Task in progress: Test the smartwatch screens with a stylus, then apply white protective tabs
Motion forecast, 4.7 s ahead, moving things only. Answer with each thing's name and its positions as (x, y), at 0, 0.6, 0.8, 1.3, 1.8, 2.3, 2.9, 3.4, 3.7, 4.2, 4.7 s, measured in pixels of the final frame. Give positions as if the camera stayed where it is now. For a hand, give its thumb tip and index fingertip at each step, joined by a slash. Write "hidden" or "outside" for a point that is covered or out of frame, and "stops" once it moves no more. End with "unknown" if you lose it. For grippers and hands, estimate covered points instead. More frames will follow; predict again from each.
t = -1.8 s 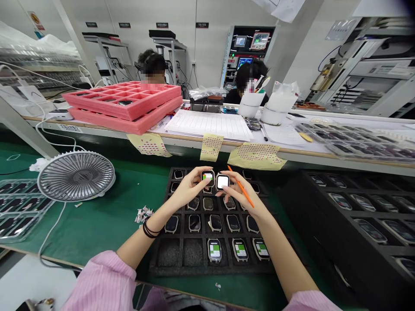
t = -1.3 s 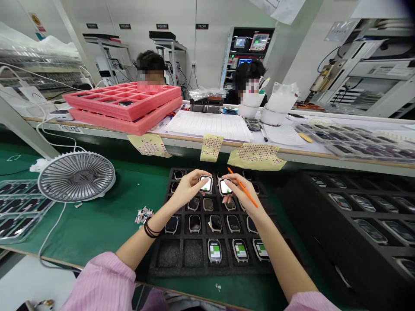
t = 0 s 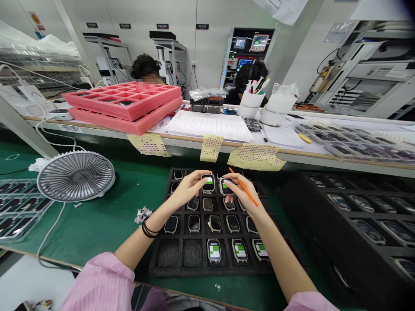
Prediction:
right hand: (224, 181)/(223, 179) (226, 180)/(222, 177) (222, 186)/(222, 176) (224, 185)/(222, 176) (224, 183)/(222, 177) (227, 178)/(223, 179) (223, 188)/(221, 175) (227, 181)/(225, 178) (223, 189)/(224, 175) (228, 180)/(227, 178) (221, 190)/(223, 178)

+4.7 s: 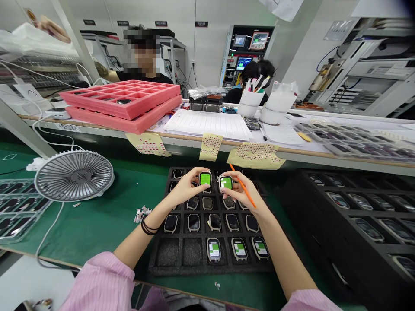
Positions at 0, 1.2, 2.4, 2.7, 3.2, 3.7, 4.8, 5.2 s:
orange stylus: (243, 186) (250, 185) (245, 195) (242, 196) (267, 195) (276, 215) stops
silver smartwatch: (205, 180) (206, 181) (217, 201) (217, 200) (212, 194) (214, 195) (216, 196) (216, 197)
silver smartwatch: (226, 183) (232, 183) (226, 200) (226, 198) (222, 193) (223, 193) (225, 192) (226, 195)
left hand: (210, 186)/(209, 173) (210, 190)/(212, 174) (221, 207)/(226, 192) (220, 207)/(225, 191) (215, 200)/(221, 184) (214, 200)/(221, 185) (214, 200)/(223, 185) (216, 202)/(225, 186)
right hand: (221, 189)/(223, 177) (232, 174)/(229, 177) (225, 204)/(215, 182) (223, 206)/(216, 182) (269, 184)/(244, 174) (272, 195)/(244, 209) (265, 196)/(237, 211) (269, 196)/(241, 211)

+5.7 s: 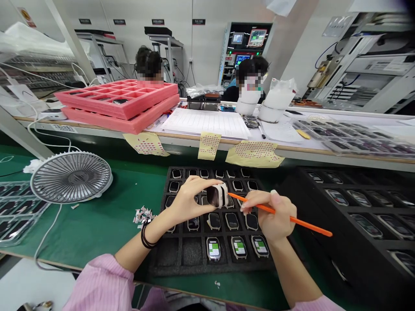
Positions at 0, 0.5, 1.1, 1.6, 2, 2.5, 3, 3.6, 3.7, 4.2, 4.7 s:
orange stylus: (280, 214) (283, 216) (286, 216) (296, 215) (290, 217) (297, 217) (261, 234) (246, 251) (246, 252) (264, 218) (241, 178)
silver smartwatch: (214, 196) (217, 198) (218, 199) (204, 205) (169, 221) (150, 204) (172, 255) (169, 250) stops
silver smartwatch: (224, 194) (225, 195) (226, 197) (209, 202) (177, 221) (154, 206) (146, 195) stops
silver smartwatch: (213, 248) (213, 248) (213, 248) (213, 248) (213, 248) (213, 248) (213, 248) (217, 250) (218, 248) (216, 190) (205, 180)
silver smartwatch: (239, 247) (239, 247) (239, 247) (239, 247) (239, 247) (239, 247) (239, 247) (236, 251) (236, 252) (239, 219) (221, 174)
left hand: (213, 200)/(222, 185) (214, 200)/(224, 186) (214, 202)/(223, 187) (202, 208)/(211, 191) (171, 224)/(174, 209) (159, 212)/(155, 200) (174, 262)/(184, 243) (212, 260)/(215, 242) (214, 258)/(218, 240) (217, 191)/(221, 192) (213, 189)/(209, 171)
right hand: (270, 193)/(243, 209) (271, 192)/(245, 209) (272, 193)/(246, 210) (279, 193)/(252, 209) (274, 194)/(249, 210) (283, 194)/(255, 203) (244, 223)/(244, 233) (238, 240)/(232, 242) (238, 241)/(231, 243) (243, 213)/(237, 206) (222, 181)/(223, 165)

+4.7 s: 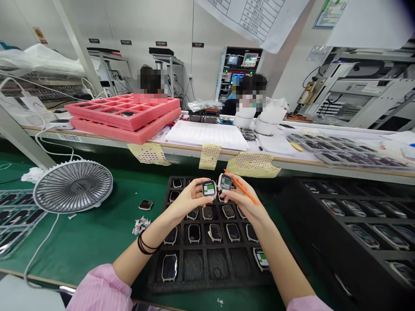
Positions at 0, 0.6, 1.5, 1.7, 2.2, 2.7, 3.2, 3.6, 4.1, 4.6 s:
silver smartwatch: (225, 183) (227, 189) (227, 189) (227, 190) (227, 187) (226, 187) (227, 190) (226, 190) (229, 190) (230, 191)
left hand: (216, 198)/(211, 181) (215, 190)/(212, 186) (213, 186)/(211, 184) (210, 184)/(211, 183) (214, 192)/(209, 181) (216, 197)/(210, 182) (212, 187)/(211, 184) stops
right hand: (224, 191)/(225, 175) (228, 187)/(223, 184) (226, 191)/(223, 185) (228, 189)/(225, 185) (227, 193)/(224, 183) (226, 196)/(223, 183) (225, 191)/(224, 186) stops

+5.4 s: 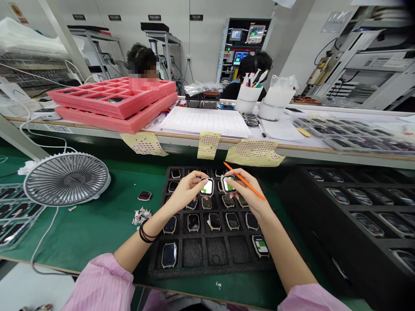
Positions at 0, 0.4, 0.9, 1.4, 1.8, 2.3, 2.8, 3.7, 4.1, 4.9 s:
orange stylus: (245, 181) (242, 182) (244, 181) (244, 180) (245, 180) (245, 179) (231, 189) (240, 195) (240, 190) (278, 204)
silver smartwatch: (206, 187) (208, 185) (205, 188) (209, 179) (204, 182) (207, 181) (211, 190) (215, 201) (214, 198) (212, 193)
silver smartwatch: (228, 184) (226, 183) (227, 184) (225, 178) (228, 180) (227, 180) (219, 188) (224, 198) (222, 196) (221, 191)
left hand: (211, 180)/(208, 180) (214, 188)/(209, 179) (212, 179)/(207, 181) (213, 186)/(209, 173) (211, 178)/(206, 175) (214, 192)/(210, 175) (210, 194)/(216, 181) (215, 205)/(225, 191) (214, 203)/(223, 187) (212, 201)/(220, 181)
right hand: (224, 179)/(227, 177) (221, 185)/(224, 177) (225, 176)/(226, 178) (227, 184)/(224, 170) (227, 178)/(226, 173) (228, 175)/(225, 173) (220, 182)/(212, 175) (222, 209)/(216, 188) (223, 195)/(217, 177) (259, 192)/(236, 203)

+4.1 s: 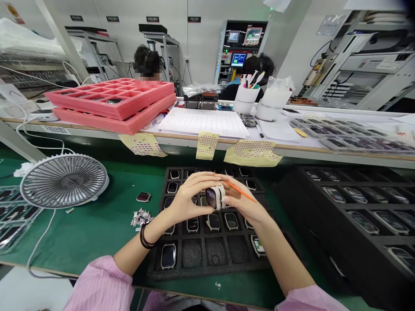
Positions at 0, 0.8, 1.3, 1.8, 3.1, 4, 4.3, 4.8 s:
orange stylus: (239, 190) (275, 203) (279, 208) (271, 206) (247, 190) (253, 254) (293, 241) (297, 242)
silver smartwatch: (213, 198) (211, 194) (214, 195) (212, 195) (205, 184) (199, 250) (199, 251) (200, 253)
silver smartwatch: (221, 196) (220, 191) (222, 193) (221, 192) (223, 185) (221, 250) stops
left hand: (213, 203)/(221, 187) (211, 201)/(219, 181) (212, 203)/(222, 184) (215, 204)/(221, 185) (212, 193)/(211, 174) (204, 262)/(205, 238) (255, 254)/(252, 241) (260, 259)/(262, 238)
right hand: (221, 195)/(216, 177) (257, 191)/(234, 203) (258, 194)/(236, 207) (250, 194)/(229, 207) (225, 183)/(239, 188) (242, 239)/(244, 245) (288, 230)/(285, 237) (283, 233)/(277, 234)

